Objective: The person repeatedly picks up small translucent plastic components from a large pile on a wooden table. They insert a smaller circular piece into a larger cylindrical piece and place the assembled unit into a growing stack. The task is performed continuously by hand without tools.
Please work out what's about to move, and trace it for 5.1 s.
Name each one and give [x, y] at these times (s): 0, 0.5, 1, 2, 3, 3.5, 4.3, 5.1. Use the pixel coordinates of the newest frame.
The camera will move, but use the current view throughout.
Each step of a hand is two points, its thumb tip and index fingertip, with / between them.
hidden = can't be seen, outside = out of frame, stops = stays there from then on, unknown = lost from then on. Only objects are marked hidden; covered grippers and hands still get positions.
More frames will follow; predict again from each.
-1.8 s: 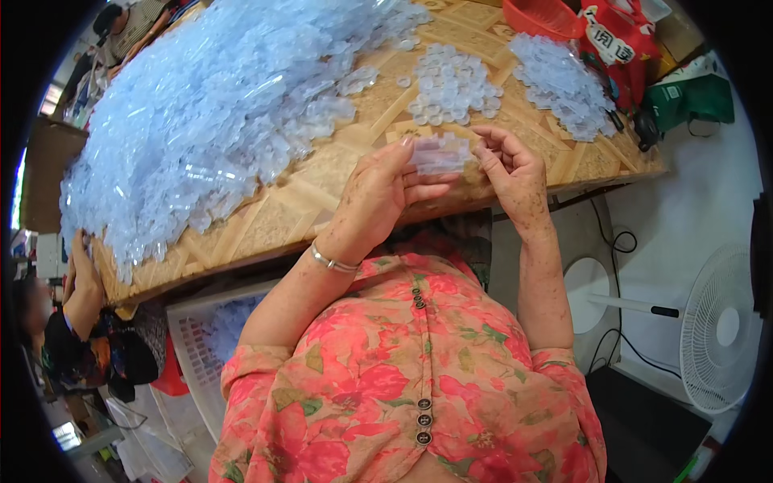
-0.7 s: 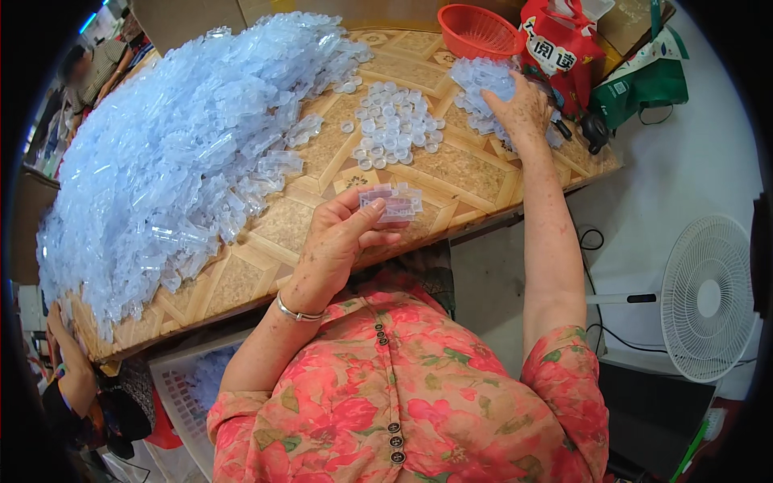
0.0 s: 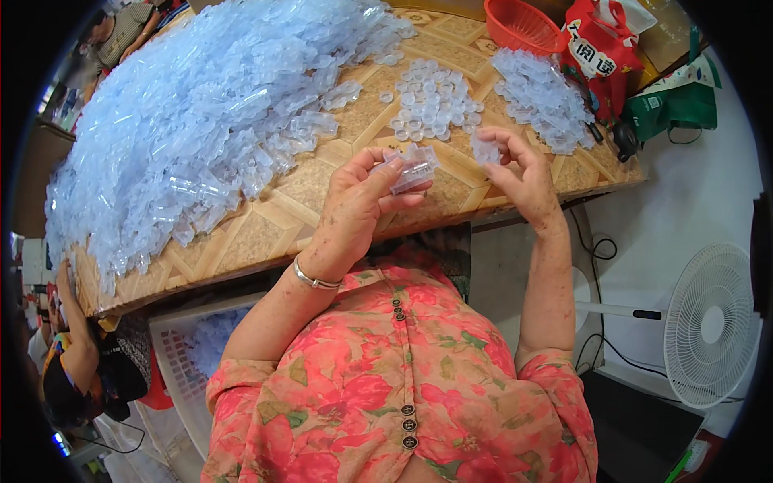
translucent plastic shell half: [411, 169] [407, 166] [402, 162] [429, 167] [435, 170] [423, 170] [395, 181] [393, 181]
translucent plastic shell half: [486, 149] [469, 176] [464, 175] [439, 168] [440, 172] [426, 172] [397, 185] [396, 185]
small round translucent cap: hidden hidden hidden hidden hidden hidden [472, 126] [480, 157]
left hand: [397, 158]/[405, 156] [389, 157]/[403, 147] [374, 153]/[400, 141] [410, 165]/[426, 138] [418, 178]/[430, 141] [418, 187]/[424, 153] [392, 191]/[394, 165] [383, 192]/[380, 163]
right hand: [486, 166]/[484, 136] [483, 153]/[490, 137] [454, 192]/[475, 141] [421, 202]/[450, 131] [416, 202]/[452, 137] [429, 198]/[445, 146] [471, 135]/[476, 123] [480, 160]/[490, 150]

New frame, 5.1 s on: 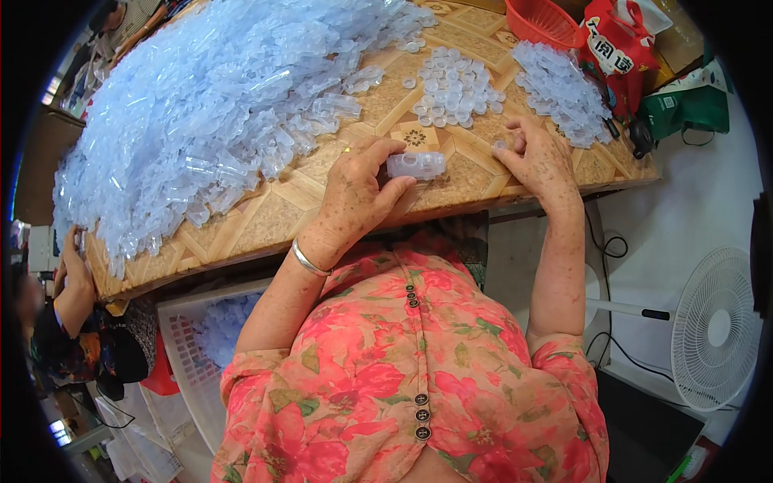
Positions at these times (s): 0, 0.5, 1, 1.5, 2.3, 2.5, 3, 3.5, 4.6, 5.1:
small round translucent cap: [500, 146] [415, 158] [411, 161] [413, 157] hidden hidden hidden hidden hidden hidden
left hand: [405, 176]/[402, 147] [409, 178]/[405, 151] [413, 177]/[412, 146] [411, 175]/[409, 144] [415, 152]/[421, 154] [413, 155]/[420, 153] [393, 167]/[402, 165] [247, 264]/[242, 237] [418, 111]/[415, 111] [419, 139]/[415, 124]
right hand: [500, 149]/[510, 140] [427, 164]/[428, 148] [418, 164]/[422, 154] [421, 160]/[421, 133] [415, 150]/[423, 157] [412, 151]/[425, 158] [416, 149]/[420, 150] [413, 163]/[414, 157] [418, 163]/[427, 125] [440, 145]/[432, 133]

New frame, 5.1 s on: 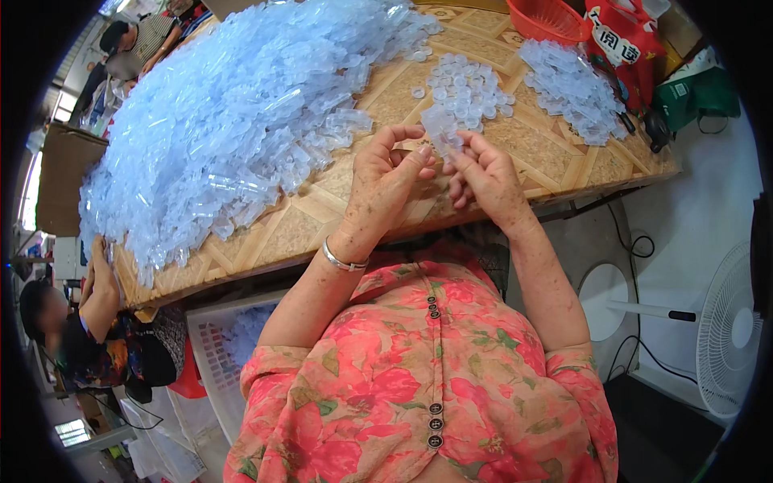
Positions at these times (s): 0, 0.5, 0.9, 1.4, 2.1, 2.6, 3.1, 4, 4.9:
translucent plastic shell half: [442, 132] [429, 152] [426, 158] [426, 149] [431, 148] [427, 153] [433, 156] [459, 162] [465, 163]
translucent plastic shell half: hidden hidden hidden hidden [505, 157] [515, 163] [510, 175] [468, 164] [470, 165]
left hand: [427, 149]/[423, 134] [417, 152]/[427, 136] [420, 154]/[431, 149] [424, 148]/[432, 142] [428, 145]/[441, 135] [395, 138]/[426, 132] [408, 145]/[436, 133] [435, 158]/[461, 131] [451, 169]/[462, 132]
right hand: [450, 153]/[442, 141] [452, 149]/[446, 161] [472, 142]/[479, 147] [564, 100]/[571, 84] [513, 153]/[503, 141] [505, 176]/[517, 145] [516, 194]/[501, 142] [452, 199]/[475, 126] [451, 196]/[482, 129]

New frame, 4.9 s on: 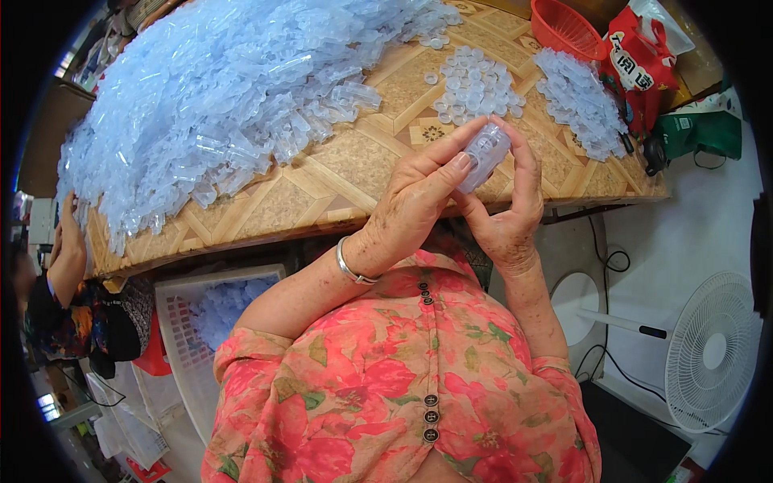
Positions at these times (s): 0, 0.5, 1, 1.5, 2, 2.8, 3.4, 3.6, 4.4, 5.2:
translucent plastic shell half: [479, 156] [479, 152] [449, 161] [444, 159] [448, 162] [441, 159] [440, 157] [442, 157] [435, 167] [437, 166]
translucent plastic shell half: [484, 158] [483, 155] [451, 164] [445, 163] [449, 165] [442, 163] [442, 160] [443, 161] [435, 170] [438, 168]
small round translucent cap: [431, 78] [431, 78] [431, 78] [431, 78] [431, 79] [491, 151] [436, 152] [437, 153] hidden hidden
left hand: [468, 159]/[479, 124] [479, 173]/[485, 117] [439, 172]/[447, 148] [432, 168]/[438, 148] [438, 175]/[440, 143] [433, 173]/[431, 143] [430, 168]/[434, 145] [434, 170]/[436, 139] [431, 151]/[434, 150] [427, 149]/[434, 149]
right hand: [458, 186]/[504, 125] [456, 182]/[504, 125] [456, 177]/[461, 147] [451, 172]/[453, 147] [434, 79]/[431, 72] [486, 161]/[489, 146] [438, 159]/[445, 145] [437, 165]/[443, 142] [434, 148]/[438, 153] [430, 143]/[435, 150]

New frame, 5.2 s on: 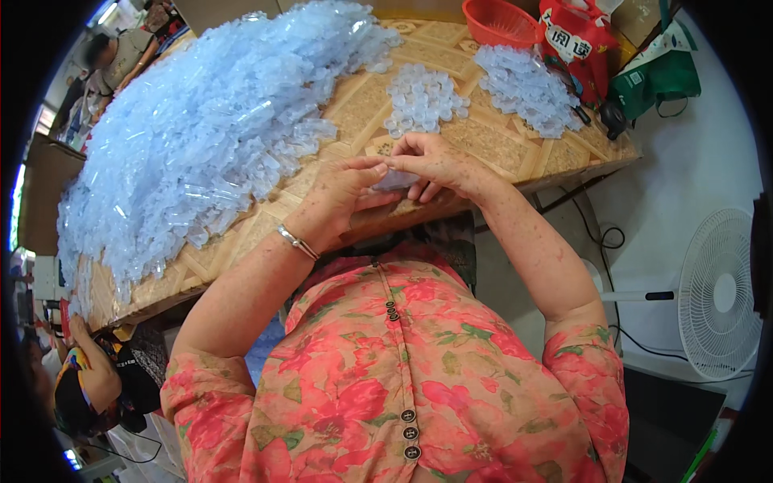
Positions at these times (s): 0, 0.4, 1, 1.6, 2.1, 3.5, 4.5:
translucent plastic shell half: [395, 179] [325, 252] hidden hidden hidden hidden hidden
translucent plastic shell half: [396, 181] [327, 256] hidden hidden hidden hidden hidden
translucent plastic shell half: hidden hidden hidden hidden [357, 24] [410, 155] [468, 117]
left hand: [381, 166]/[390, 164] [312, 245]/[321, 243] [351, 110]/[358, 90] [369, 41]/[374, 32] [369, 29]/[357, 26] [405, 156]/[409, 132] [390, 147]/[393, 131]
right hand: [382, 159]/[392, 166] [394, 165]/[394, 161] [402, 172]/[401, 168] [406, 185]/[397, 176] [418, 173]/[406, 161] [403, 184]/[414, 144] [471, 134]/[484, 113]

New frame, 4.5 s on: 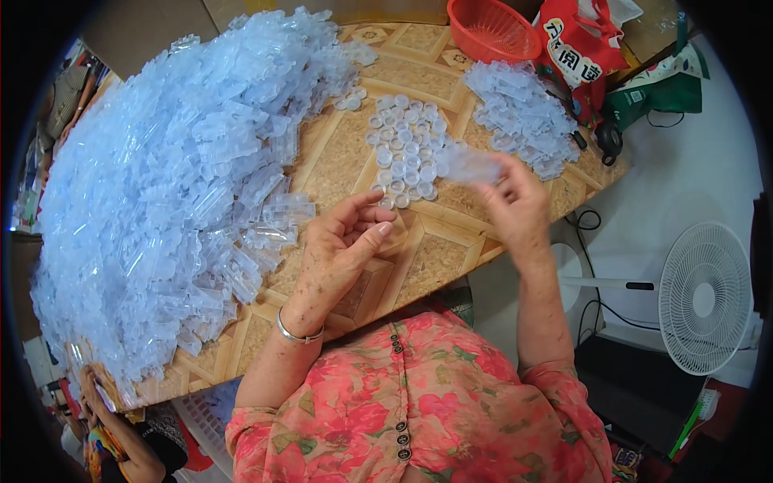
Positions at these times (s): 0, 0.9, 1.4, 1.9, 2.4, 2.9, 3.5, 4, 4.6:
translucent plastic shell half: hidden [378, 57] [388, 97] [398, 196] [397, 209] [383, 212] [383, 210] [382, 207] [379, 199]
translucent plastic shell half: hidden hidden hidden hidden hidden hidden hidden [536, 127] [503, 184]
left hand: [388, 226]/[385, 196] [384, 213]/[390, 197] [372, 204]/[365, 169] [369, 201]/[388, 181] [374, 202]/[399, 192] [357, 199]/[387, 191] [353, 198]/[384, 189] [350, 197]/[384, 190] [352, 200]/[375, 174]
right hand: [473, 189]/[486, 161] [383, 67]/[380, 50] [402, 121]/[405, 109] [417, 209]/[418, 174] [412, 213]/[413, 184] [531, 140]/[539, 118] [527, 133]/[534, 120] [525, 130]/[538, 107] [505, 198]/[511, 166]

